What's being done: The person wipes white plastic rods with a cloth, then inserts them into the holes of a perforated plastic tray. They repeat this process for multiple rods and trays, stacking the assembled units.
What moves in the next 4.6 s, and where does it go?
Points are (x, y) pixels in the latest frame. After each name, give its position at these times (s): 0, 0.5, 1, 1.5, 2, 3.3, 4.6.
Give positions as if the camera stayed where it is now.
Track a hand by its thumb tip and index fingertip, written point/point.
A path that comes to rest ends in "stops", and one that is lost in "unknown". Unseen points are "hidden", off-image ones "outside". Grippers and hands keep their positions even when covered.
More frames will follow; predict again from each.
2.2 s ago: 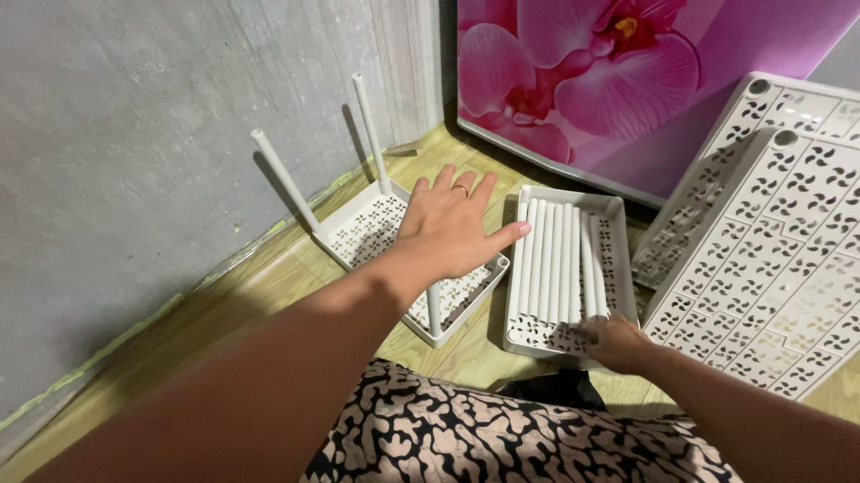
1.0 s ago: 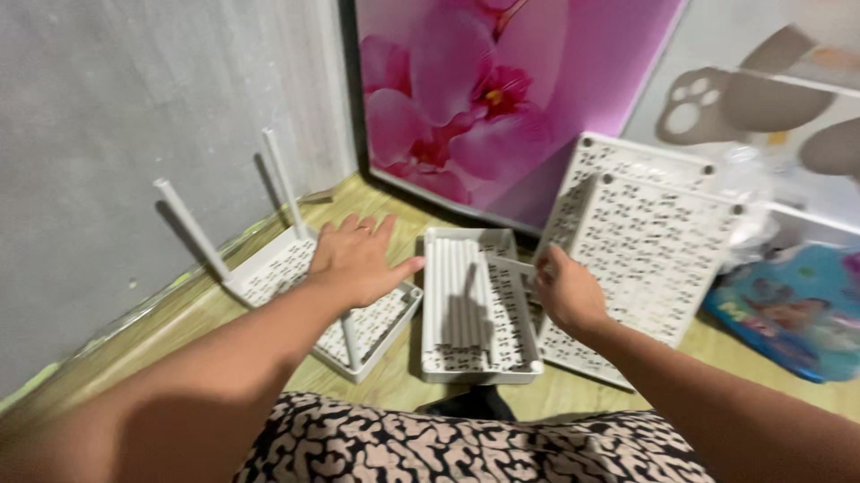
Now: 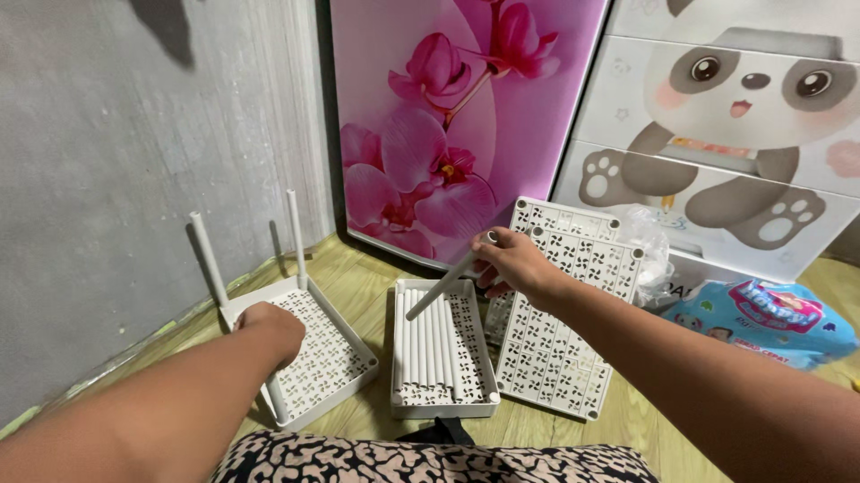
white perforated tray with upright posts: (306, 349) (332, 345) (331, 355) (327, 356) (330, 356) (321, 350) (396, 340)
white plastic rod: (446, 282) (438, 300) (411, 338) (413, 359) (393, 370) (384, 374) (361, 210)
left hand: (264, 363)/(273, 349) (253, 350)/(261, 349) (306, 319)/(297, 312) (325, 311)/(314, 302) (323, 317)/(319, 297) (405, 367)/(403, 370) (370, 202)/(371, 204)
right hand: (476, 243)/(472, 252) (469, 262)/(463, 269) (447, 291)/(442, 302) (447, 312)/(444, 319) (398, 351)/(401, 348) (400, 338)/(398, 337) (437, 287)/(444, 275)

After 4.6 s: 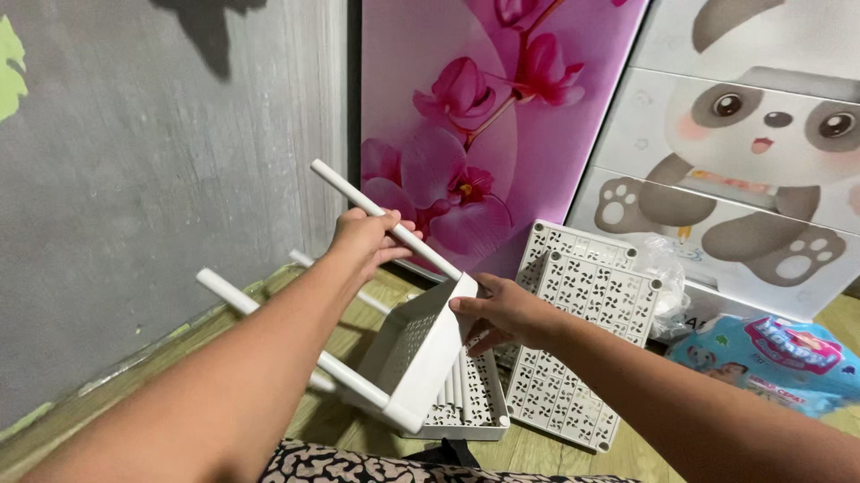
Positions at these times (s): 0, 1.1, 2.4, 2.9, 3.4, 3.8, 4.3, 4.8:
white perforated tray with upright posts: (414, 352) (463, 312) (390, 269) (374, 272) (362, 268) (399, 285) (404, 318) (417, 329)
white plastic rod: (386, 220) (516, 181) (459, 181) (444, 186) (430, 191) (488, 210) (505, 252) (503, 264)
white tray holding loose rods: (464, 396) (464, 396) (450, 364) (439, 365) (363, 402) (206, 394) stops
left hand: (394, 213)/(395, 214) (505, 340)/(489, 337) (390, 307)/(392, 303) (381, 308)/(383, 304) (369, 305)/(378, 307) (388, 321)/(394, 323) (403, 347)/(405, 351) (403, 341)/(408, 339)
right hand: (457, 301)/(464, 289) (542, 268)/(536, 277) (500, 456)/(486, 436) (479, 441)/(464, 446) (458, 424)/(424, 436) (452, 376)/(455, 372) (486, 327)/(484, 320) (485, 321)/(484, 328)

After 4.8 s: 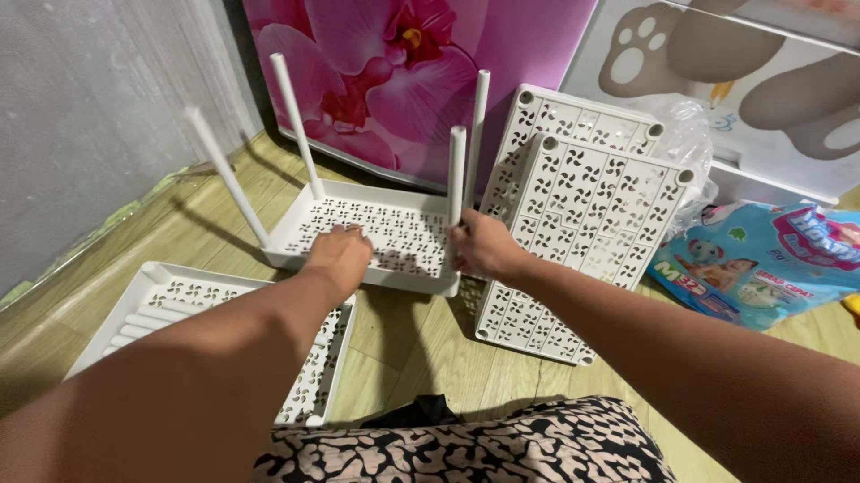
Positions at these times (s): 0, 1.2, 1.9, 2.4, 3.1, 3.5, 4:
white perforated tray with upright posts: (370, 237) (380, 271) (386, 275) stops
white plastic rod: (477, 141) (477, 187) (483, 194) stops
empty white perforated tray: (582, 248) (582, 248) (593, 259) (625, 248) (656, 77) (370, 93) (344, 149)
left hand: (349, 259)/(357, 254) (346, 289)/(349, 288) (429, 201)/(432, 189) (471, 163)/(467, 152) outside/(436, 124) (318, 87)/(351, 111) (392, 187)/(357, 198)
right hand: (451, 229)/(451, 235) (510, 275)/(500, 263) (629, 200)/(621, 132) (654, 204)/(643, 148) (736, 111)/outside (609, 106)/outside (523, 182)/(510, 184)

